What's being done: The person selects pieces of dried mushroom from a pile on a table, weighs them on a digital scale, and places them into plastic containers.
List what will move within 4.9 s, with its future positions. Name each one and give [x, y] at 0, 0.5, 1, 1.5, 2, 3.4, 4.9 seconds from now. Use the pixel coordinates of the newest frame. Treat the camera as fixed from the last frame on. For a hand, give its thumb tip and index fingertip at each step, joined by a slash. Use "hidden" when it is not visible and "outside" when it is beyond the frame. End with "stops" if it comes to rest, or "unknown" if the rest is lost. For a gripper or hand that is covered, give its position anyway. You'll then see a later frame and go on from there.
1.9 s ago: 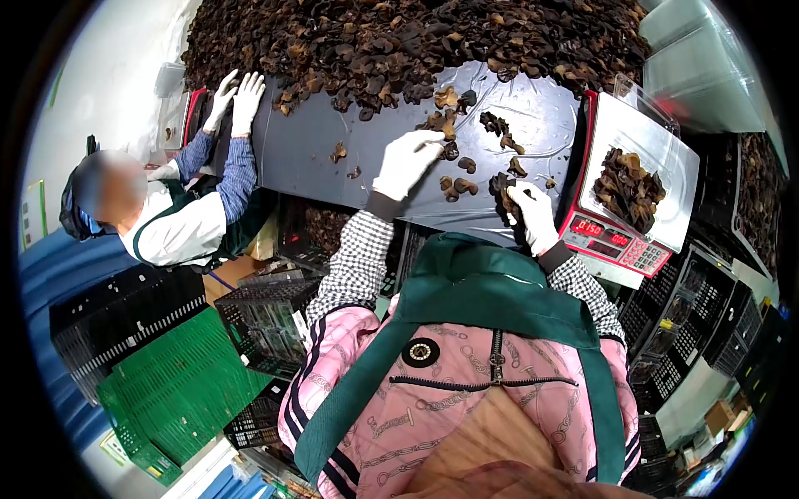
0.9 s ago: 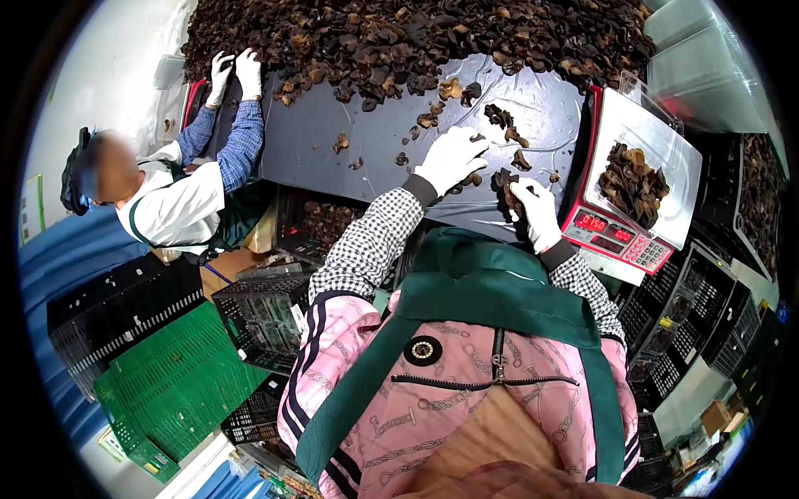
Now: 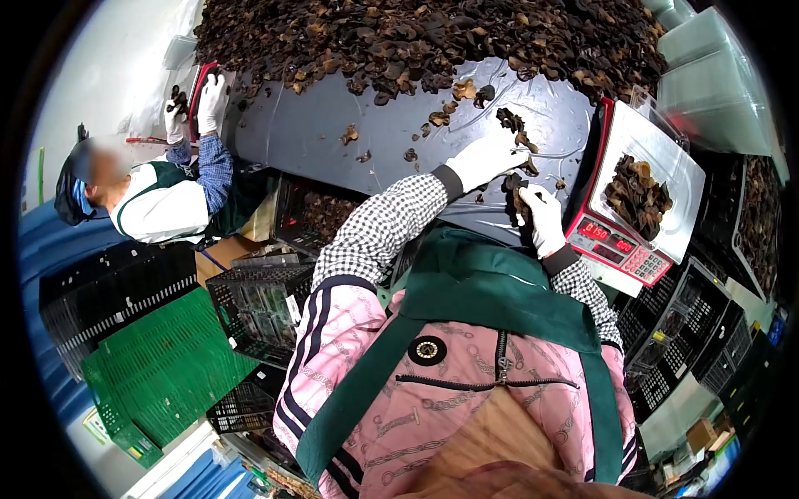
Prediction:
handful of dried mushrooms: [516, 193] [525, 199] [517, 196] [626, 190] [648, 205] hidden hidden
small bunch of dried mushrooms: [502, 162] [419, 130] [472, 192] [603, 160] [639, 189] hidden hidden
clump of dried mushroom pieces: hidden hidden hidden hidden hidden [666, 203] [624, 306]
left hand: [512, 170]/[524, 154] [422, 109]/[431, 100] [476, 194]/[477, 182] [613, 167]/[618, 155] [636, 168]/[646, 149] [628, 221]/[643, 171] [659, 188]/[664, 181]
right hand: [522, 190]/[520, 192] [534, 193]/[529, 192] [524, 190]/[520, 191] [638, 210]/[645, 190] [682, 226]/[680, 220] [656, 207]/[673, 192] [637, 288]/[628, 285]

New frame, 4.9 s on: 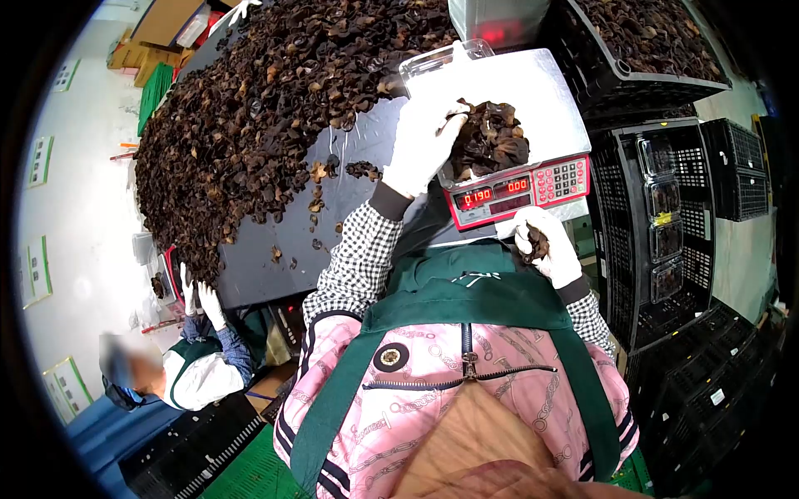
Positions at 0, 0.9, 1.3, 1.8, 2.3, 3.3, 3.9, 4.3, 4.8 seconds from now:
clear plastic clamshell container: [484, 128] [484, 128] [484, 128] [484, 128] [484, 128] [487, 135] [484, 138] [492, 148] [605, 144]
clump of dried mushroom pieces: [534, 243] [541, 236] [542, 232] [549, 237] [555, 233] [555, 195] [550, 190] [554, 191] [640, 212]
left hand: [462, 121]/[462, 110] [404, 118]/[411, 107] [461, 117]/[467, 102] [462, 134]/[471, 118] [494, 132]/[507, 121] [449, 155]/[453, 142] [437, 181]/[430, 158] [460, 190]/[448, 158] [544, 176]/[529, 135]
right hand: [535, 217]/[524, 221] [539, 222]/[527, 204] [541, 211]/[538, 211] [552, 210]/[541, 202] [554, 201]/[540, 194] [552, 165]/[546, 166] [540, 158]/[538, 162] [545, 157]/[540, 153] [645, 183]/[639, 182]

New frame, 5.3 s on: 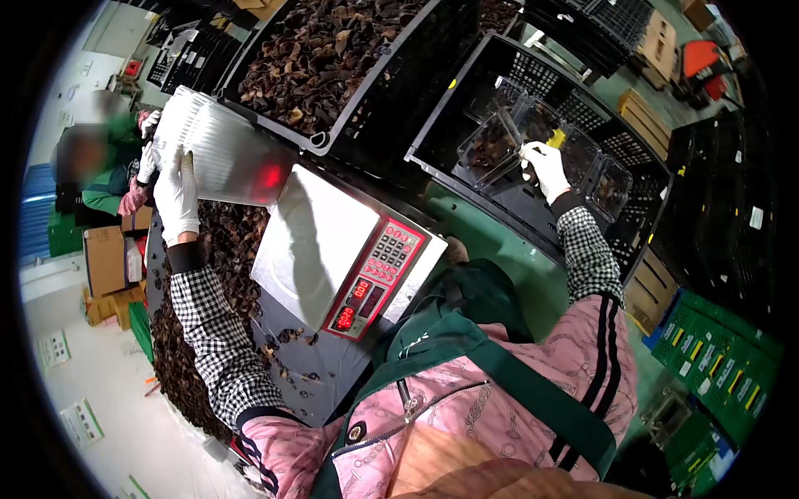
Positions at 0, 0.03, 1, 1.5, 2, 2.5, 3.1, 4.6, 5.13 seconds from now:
clear plastic clamshell container: [491, 148] [484, 149] [484, 164] [464, 150] [378, 230] hidden hidden hidden hidden
clear plastic clamshell container: hidden hidden hidden [198, 222] [317, 255] [308, 252] stops
clump of dried mushroom pieces: [531, 172] [526, 172] hidden hidden [323, 234] [298, 285] stops
few dark dried mushroom pieces: hidden hidden hidden hidden [284, 336] [284, 336] [285, 339] [322, 360] [294, 355]
left hand: [188, 158]/[178, 147] [188, 158]/[179, 147] [186, 158]/[175, 151] [222, 263]/[217, 250] [335, 306]/[323, 297] [308, 345]/[300, 336] [283, 343]/[277, 334] [282, 379]/[275, 373] [269, 352]/[265, 345]
right hand: [523, 151]/[521, 153] [519, 151]/[516, 153] [511, 140]/[517, 145] [501, 139]/[501, 148] [304, 251]/[291, 239] [301, 299]/[275, 279] [298, 352]/[305, 359] [305, 358]/[305, 362] [272, 351]/[271, 348]

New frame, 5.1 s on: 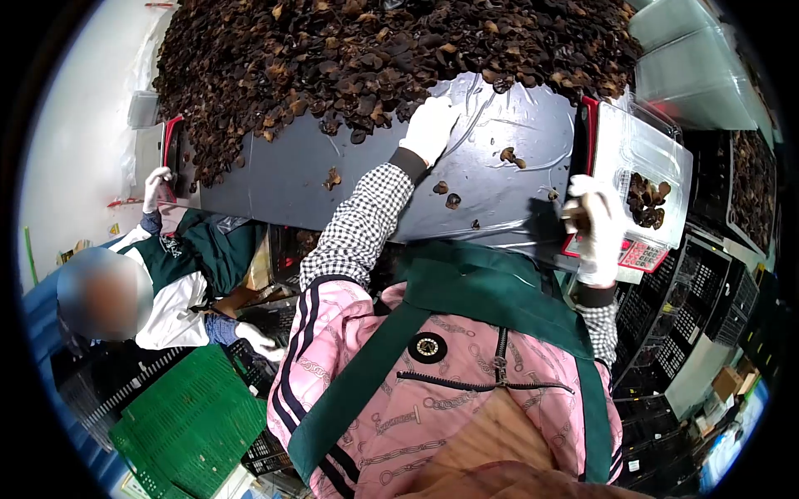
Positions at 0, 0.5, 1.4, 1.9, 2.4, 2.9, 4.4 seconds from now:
few dark dried mushroom pieces: [576, 216] [642, 196] [637, 203] hidden hidden hidden hidden
left hand: [447, 120]/[457, 110] [357, 242]/[359, 235] [487, 203]/[492, 188] [510, 175]/[511, 166] [423, 167]/[419, 142] [326, 218]/[325, 213] [453, 214]/[462, 193]
right hand: [590, 193]/[581, 184] [640, 194]/[652, 175] [499, 178]/[479, 189] [657, 201]/[662, 189] [594, 162]/[596, 146] [533, 170]/[528, 156] [520, 180]/[518, 158]

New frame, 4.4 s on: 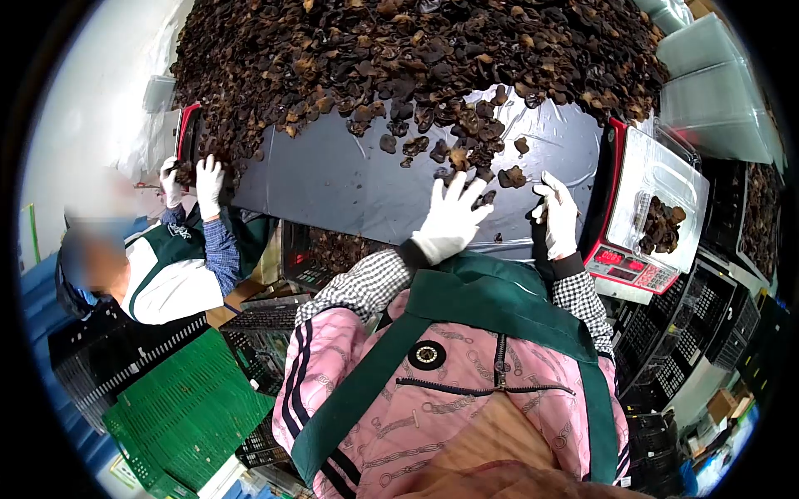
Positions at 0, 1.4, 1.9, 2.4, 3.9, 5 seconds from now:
handful of dried mushrooms: hidden [539, 237] [512, 182] [516, 191] [538, 185] [683, 226]
left hand: [478, 227]/[488, 206] [472, 158]/[465, 127] [450, 165]/[446, 153] [456, 176]/[457, 161] [512, 164]/[515, 148] [657, 249]/[672, 227]
right hand: [546, 197]/[544, 175] [541, 220]/[532, 222] [517, 187]/[511, 160] [521, 199]/[524, 185] [547, 180]/[549, 168] [701, 232]/[706, 217]

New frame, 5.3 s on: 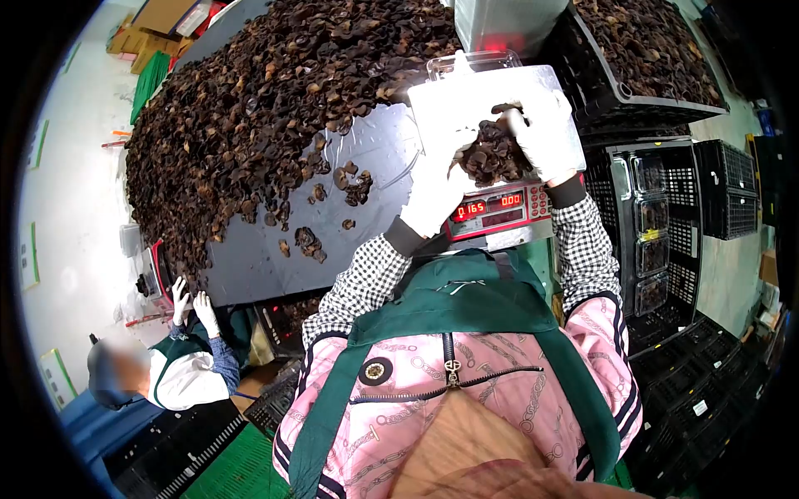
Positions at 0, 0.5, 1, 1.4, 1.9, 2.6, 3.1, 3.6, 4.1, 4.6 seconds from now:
dried mushroom piece: hidden hidden hidden hidden [461, 168] [404, 198] [394, 203] [401, 177] [432, 157] [483, 142]
left hand: [458, 163]/[466, 140] [394, 193]/[400, 181] [487, 166]/[486, 148] [479, 148]/[484, 140] [463, 171]/[470, 149] [403, 200]/[409, 183] [390, 207]/[396, 192] [404, 183]/[404, 165] [444, 161]/[452, 148] [490, 172]/[490, 160]
right hand: [514, 116]/[514, 101] [517, 169]/[515, 150] [514, 164]/[507, 142] [514, 163]/[513, 139] [477, 180]/[484, 159] [427, 202]/[423, 188] [417, 196]/[415, 186] [419, 258]/[418, 256] [465, 249]/[462, 246] [552, 174]/[563, 155]

